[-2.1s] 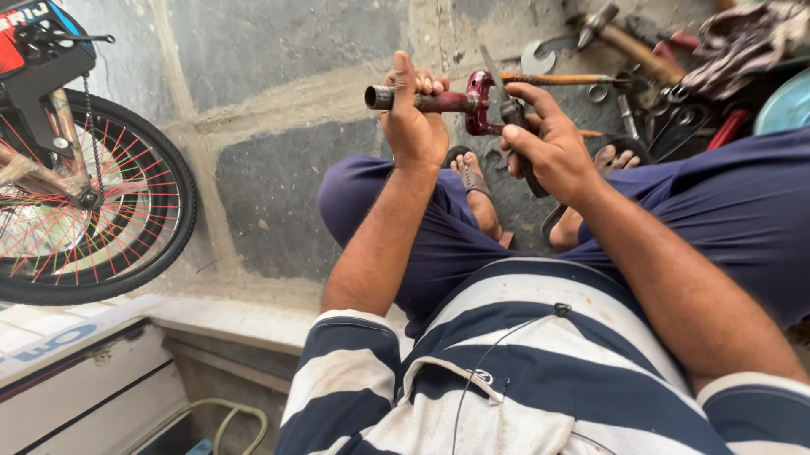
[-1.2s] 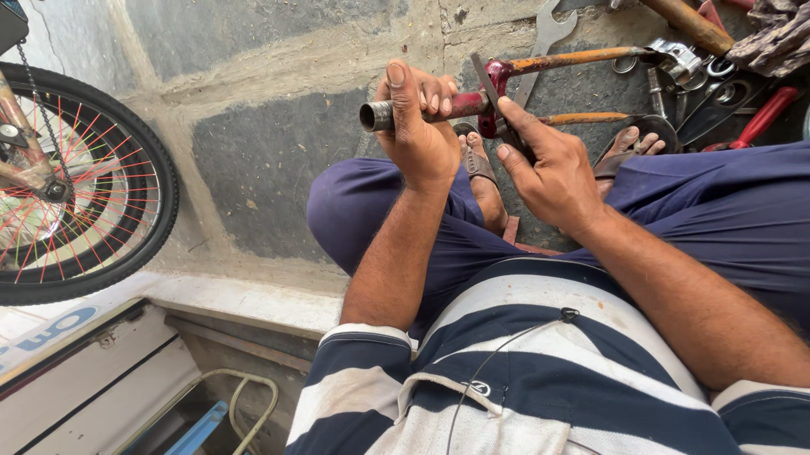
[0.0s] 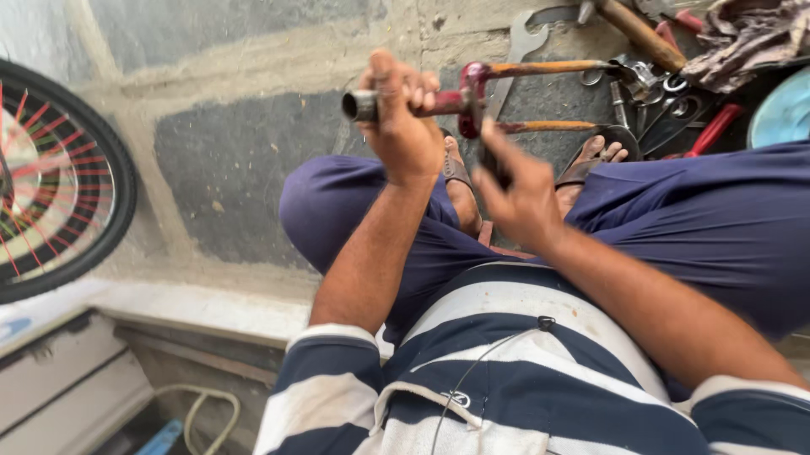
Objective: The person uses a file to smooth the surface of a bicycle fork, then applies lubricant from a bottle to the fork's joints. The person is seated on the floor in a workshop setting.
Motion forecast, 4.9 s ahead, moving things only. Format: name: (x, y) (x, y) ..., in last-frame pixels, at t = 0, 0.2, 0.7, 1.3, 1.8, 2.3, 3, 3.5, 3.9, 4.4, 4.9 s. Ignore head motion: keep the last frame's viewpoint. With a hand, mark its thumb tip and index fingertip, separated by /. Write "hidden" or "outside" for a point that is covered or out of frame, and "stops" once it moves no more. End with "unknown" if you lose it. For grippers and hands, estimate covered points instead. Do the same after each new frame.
red and orange bicycle fork: (471, 100) (467, 92) (475, 87) (463, 90) (459, 93) (457, 99) (470, 96) (497, 95) (495, 86) (496, 76) (493, 72)
metal file with dark handle: (483, 136) (489, 145) (505, 112) (493, 112) (487, 130) (484, 149) (497, 93) (516, 97) (511, 128) (503, 174) (567, 134)
left hand: (379, 58)/(394, 82) (365, 47)/(389, 82) (378, 43)/(399, 76) (390, 49)/(412, 82) (384, 46)/(404, 78) (386, 43)/(403, 74) (427, 75)/(436, 87) (463, 85)/(462, 102) (435, 63)/(442, 83) (434, 18)/(443, 50) (417, 59)/(417, 92)
right hand: (476, 158)/(486, 108) (483, 170)/(489, 116) (498, 143)/(506, 94) (492, 155)/(503, 100) (479, 156)/(484, 99) (478, 164)/(484, 108) (503, 153)/(511, 95) (511, 151)/(518, 89) (508, 161)/(522, 103) (511, 196)/(507, 160) (561, 175)/(563, 123)

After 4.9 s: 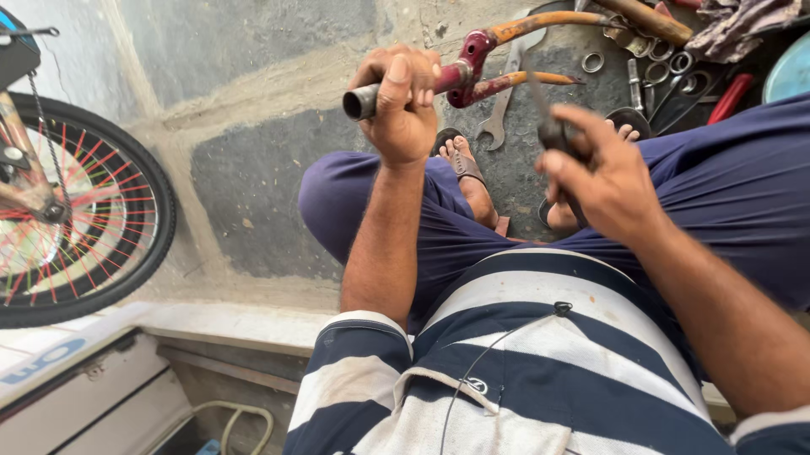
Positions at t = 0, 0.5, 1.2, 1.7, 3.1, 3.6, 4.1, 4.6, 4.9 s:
red and orange bicycle fork: (468, 71) (467, 67) (460, 67) (460, 70) (453, 70) (468, 65) (480, 49) (484, 49) (491, 56)
metal file with dark handle: (548, 125) (502, 102) (502, 97) (492, 103) (504, 134) (521, 106) (504, 80) (505, 73) (511, 79)
left hand: (399, 64)/(403, 95) (410, 69)/(411, 99) (431, 55)/(432, 88) (431, 61)/(435, 86) (413, 62)/(416, 83) (438, 74)/(431, 102) (454, 92)/(443, 114) (471, 99)/(446, 116) (465, 104)/(445, 121)
right hand: (546, 163)/(543, 116) (518, 128)/(506, 88) (509, 129)/(504, 83) (492, 144)/(496, 89) (508, 150)/(512, 103) (526, 151)/(537, 99) (513, 142)/(520, 86) (517, 140)/(520, 86) (530, 147)/(529, 87)

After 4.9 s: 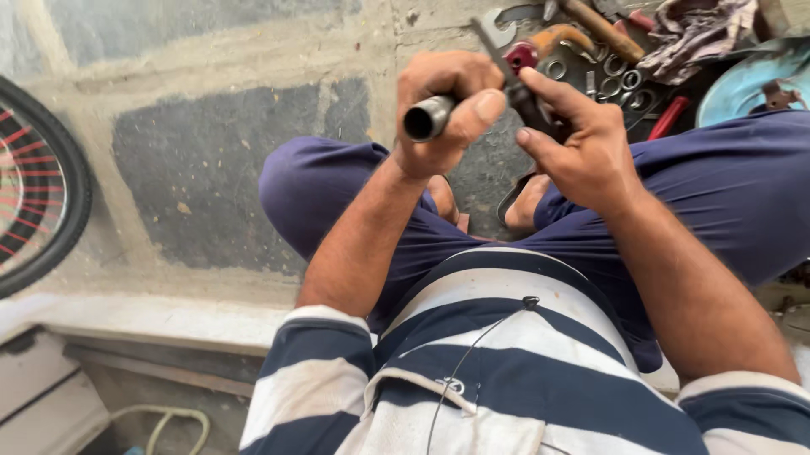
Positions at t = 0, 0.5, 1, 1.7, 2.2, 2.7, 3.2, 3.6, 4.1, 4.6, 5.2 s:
red and orange bicycle fork: (518, 59) (524, 57) (522, 66) (497, 51) (488, 56) (517, 51) (478, 54) (508, 58) (517, 57) (504, 58) (494, 53)
metal file with dark handle: (515, 86) (519, 103) (529, 129) (504, 99) (494, 85) (507, 82) (550, 156) (533, 133) (516, 100) (511, 113) (500, 113)
left hand: (487, 106)/(458, 121) (482, 90)/(455, 109) (492, 94)/(468, 111) (466, 60)/(461, 78) (456, 46)/(461, 69) (479, 92)/(455, 106) (419, 2)/(416, 33) (425, 16)/(422, 44) (460, 24)/(454, 53) (450, 24)/(448, 52) (445, 16)/(443, 41)
right hand: (527, 156)/(532, 96) (523, 153)/(531, 98) (523, 154)/(537, 96) (497, 150)/(520, 90) (486, 145)/(505, 95) (500, 153)/(519, 102) (548, 196)/(565, 150) (532, 177)/(546, 125) (508, 135)/(525, 80) (499, 136)/(515, 78) (485, 136)/(506, 78)

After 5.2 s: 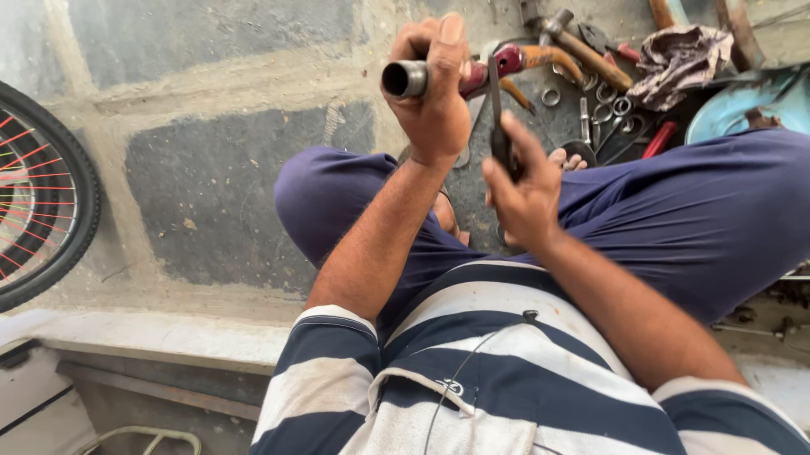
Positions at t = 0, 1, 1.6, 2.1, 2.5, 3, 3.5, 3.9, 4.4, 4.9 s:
red and orange bicycle fork: (496, 68) (506, 90) (529, 85) (520, 85) (526, 68) (492, 66) (478, 59) (480, 65) stops
metal file with dark handle: (499, 126) (511, 139) (527, 130) (519, 143) (511, 86) (496, 120) (510, 116) (495, 106) (486, 112) (485, 111)
left hand: (452, 34)/(449, 57) (463, 59)/(459, 86) (478, 55)/(469, 80) (462, 49)/(458, 77) (466, 48)/(463, 73) (437, 27)/(434, 54) (399, 16)/(398, 52) (409, 25)/(410, 53) (421, 35)/(420, 41) (417, 34)/(423, 54)
right hand: (485, 148)/(504, 95) (504, 156)/(518, 103) (515, 162)/(523, 109) (510, 159)/(522, 99) (500, 147)/(512, 93) (484, 154)/(497, 104) (510, 158)/(520, 113) (495, 138)/(499, 94) (480, 138)/(488, 93) (481, 144)/(490, 99)

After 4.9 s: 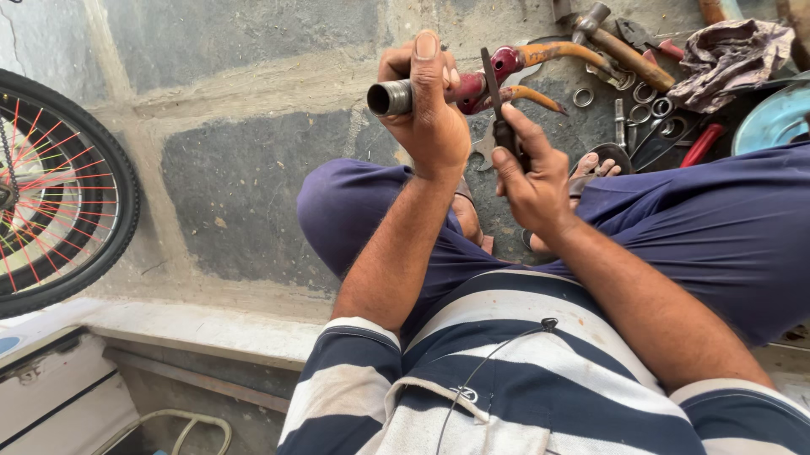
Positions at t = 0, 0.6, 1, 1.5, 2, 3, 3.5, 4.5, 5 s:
red and orange bicycle fork: (485, 80) (483, 83) (487, 71) (500, 80) (501, 93) (515, 101) (529, 96) (522, 96) (519, 89)
metal file with dark handle: (500, 120) (498, 135) (500, 92) (509, 115) (512, 147) (532, 123) (533, 104) (523, 156) (515, 131)
left hand: (426, 51)/(433, 69) (427, 51)/(430, 71) (436, 52)/(441, 72) (458, 63)/(450, 84) (453, 76)/(451, 96) (487, 89)/(470, 109) (499, 101)/(482, 118) (466, 70)/(455, 99) (465, 58)/(456, 86)
right hand: (496, 154)/(506, 109) (489, 152)/(501, 105) (490, 151)/(504, 104) (503, 152)/(515, 102) (503, 158)/(516, 110) (528, 165)/(537, 113) (528, 162)/(539, 112) (512, 164)/(525, 116) (504, 163)/(521, 117)

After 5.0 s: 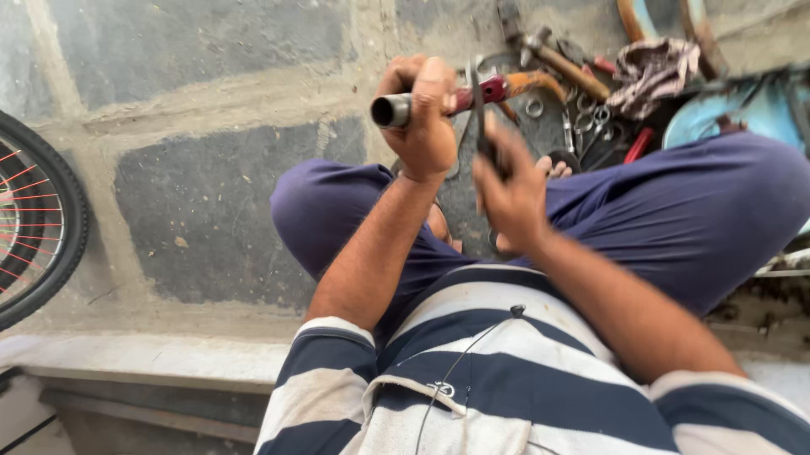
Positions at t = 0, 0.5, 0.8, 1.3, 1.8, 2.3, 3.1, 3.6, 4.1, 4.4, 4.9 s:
red and orange bicycle fork: (483, 92) (456, 81) (463, 78) (472, 98) (487, 97) (481, 99) (478, 90) (475, 82) (478, 84) (476, 83) (451, 80)
metal file with dark handle: (482, 134) (504, 186) (519, 173) (526, 161) (503, 129) (495, 135) (488, 104) (485, 94) (482, 112) (483, 97) (484, 176)
left hand: (433, 65)/(426, 92) (397, 53)/(387, 78) (406, 36)/(405, 61) (408, 50)/(403, 76) (438, 75)/(433, 101) (436, 77)/(434, 101) (444, 69)/(443, 97) (434, 59)/(436, 81) (432, 57)/(433, 83) (428, 57)/(428, 82) (378, 44)/(376, 71)
right hand: (475, 164)/(486, 121) (504, 218)/(506, 179) (517, 201)/(528, 163) (520, 194)/(536, 151) (502, 167)/(509, 120) (496, 170)/(500, 125) (484, 161)/(493, 109) (478, 154)/(492, 105) (471, 150)/(484, 101) (471, 152)/(486, 103) (486, 202)/(489, 161)

